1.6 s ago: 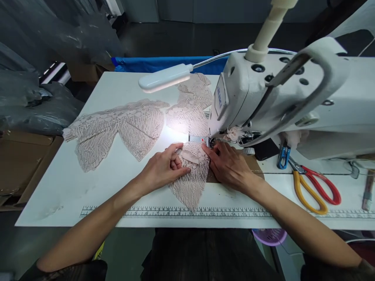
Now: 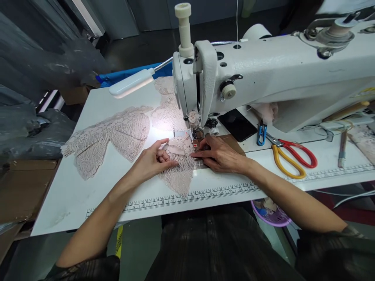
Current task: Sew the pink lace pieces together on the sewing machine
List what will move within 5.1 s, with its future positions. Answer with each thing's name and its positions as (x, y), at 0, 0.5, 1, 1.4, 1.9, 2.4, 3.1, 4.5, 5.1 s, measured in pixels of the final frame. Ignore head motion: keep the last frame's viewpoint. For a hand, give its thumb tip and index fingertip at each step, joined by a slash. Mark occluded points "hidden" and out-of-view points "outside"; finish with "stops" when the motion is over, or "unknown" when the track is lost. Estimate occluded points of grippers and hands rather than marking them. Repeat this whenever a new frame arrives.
pink lace piece: (180, 160) (180, 162) (181, 159) (182, 159) (181, 159) (182, 159) (182, 149) (178, 142) (176, 144)
left hand: (180, 162)/(170, 140) (189, 154)/(193, 149) (190, 152)/(195, 145) (189, 150)/(193, 142) (190, 150)/(193, 142) (191, 151)/(194, 148) (192, 150)/(194, 141) (187, 170)/(184, 170) (190, 170)/(191, 161)
right hand: (203, 159)/(190, 158) (204, 159)/(190, 158) (204, 157)/(192, 157) (204, 157)/(191, 154) (204, 157)/(191, 155) (204, 158)/(193, 155) (202, 151)/(193, 144) (212, 146)/(201, 144) (195, 166)/(194, 166)

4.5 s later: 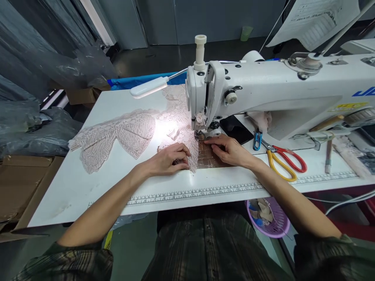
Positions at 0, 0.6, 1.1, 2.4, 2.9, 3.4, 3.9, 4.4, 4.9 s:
pink lace piece: (182, 141) (180, 142) (182, 143) (182, 143) (182, 144) (181, 141) (181, 139) (181, 137) (179, 133)
left hand: (189, 167)/(186, 168) (193, 167)/(193, 159) (189, 160)/(194, 157) (193, 165)/(192, 166) (191, 166)/(195, 166) (194, 163)/(195, 165) (192, 161)/(194, 164) (192, 158)/(196, 158) (193, 151)/(195, 152)
right hand: (213, 147)/(203, 145) (197, 164)/(196, 164) (202, 173)/(193, 163) (243, 140)/(240, 137) (207, 150)/(196, 148) (206, 152)/(197, 150) (204, 152)/(197, 148) (205, 153)/(197, 149) (205, 149)/(197, 142)

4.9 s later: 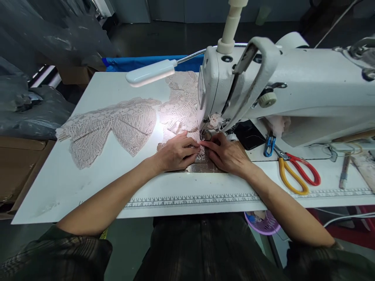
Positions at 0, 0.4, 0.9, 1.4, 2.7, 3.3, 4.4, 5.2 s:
pink lace piece: (183, 131) (184, 126) (185, 130) (184, 129) (183, 127) (182, 126) (182, 116) (180, 114)
left hand: (198, 154)/(199, 154) (197, 150)/(199, 151) (198, 153)/(197, 155) (199, 155)/(198, 155) (197, 162)/(200, 159) (194, 160)/(201, 151) (197, 154)/(198, 141) (195, 147)/(199, 137)
right hand: (210, 151)/(202, 142) (222, 144)/(215, 147) (208, 147)/(206, 147) (229, 138)/(230, 134) (210, 155)/(200, 148) (209, 151)/(201, 141) (219, 139)/(216, 148) (215, 140)/(213, 139)

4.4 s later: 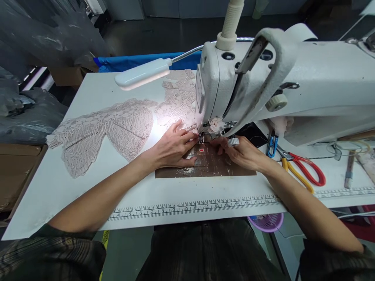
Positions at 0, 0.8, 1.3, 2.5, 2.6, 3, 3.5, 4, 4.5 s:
pink lace piece: (105, 129) (105, 129) (105, 129) (106, 136) (106, 138) (122, 133) (117, 130) (113, 135) (119, 139)
left hand: (197, 158)/(197, 144) (195, 151)/(198, 139) unknown
right hand: (220, 142)/(217, 151) (215, 142)/(213, 142) (214, 148)/(212, 142) (213, 150)/(210, 142) (213, 150)/(210, 142) (213, 150)/(211, 142) (213, 150)/(210, 141) (144, 179)/(146, 173) (112, 131)/(116, 136)

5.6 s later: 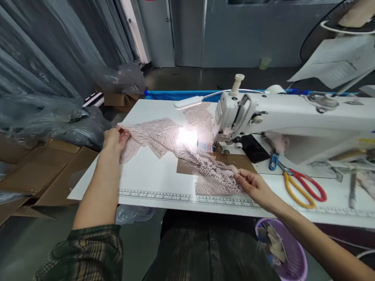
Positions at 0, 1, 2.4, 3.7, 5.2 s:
pink lace piece: (185, 155) (226, 171) (221, 165) (201, 169) (201, 167)
left hand: (134, 116)/(131, 126) (198, 163)/(195, 158) (193, 151)/(194, 148) (199, 163)/(197, 155) (200, 163)/(195, 150)
right hand: (230, 175)/(235, 184) (253, 160)/(255, 172) (242, 153)/(251, 163) (227, 164)/(218, 158) (225, 164)/(214, 157)

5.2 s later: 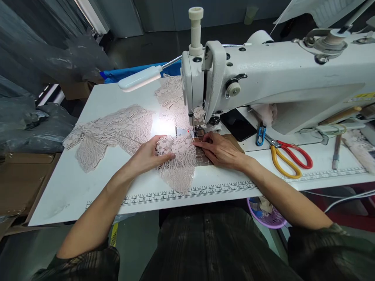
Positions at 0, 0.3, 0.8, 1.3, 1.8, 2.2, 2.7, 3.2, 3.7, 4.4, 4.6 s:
pink lace piece: (178, 159) (177, 159) (178, 161) (180, 162) (181, 163) (181, 159) (181, 157) (182, 157) (182, 157) (183, 150) (183, 148)
left hand: (175, 157)/(170, 140) (177, 156)/(166, 138) (178, 156)/(165, 138) (179, 149)/(177, 139) (191, 152)/(194, 145) (192, 146)/(193, 139) (190, 147)/(195, 138) (191, 146)/(196, 138) (192, 147)/(195, 139) (193, 149)/(195, 143) (193, 146)/(196, 140)
right hand: (205, 150)/(193, 145) (204, 159)/(193, 159) (205, 158)/(193, 157) (206, 157)/(193, 158) (205, 156)/(194, 157) (203, 154)/(194, 154) (203, 152)/(194, 152) (204, 152)/(194, 152) (204, 154)/(194, 151) (204, 149)/(195, 145) (205, 147)/(195, 143)

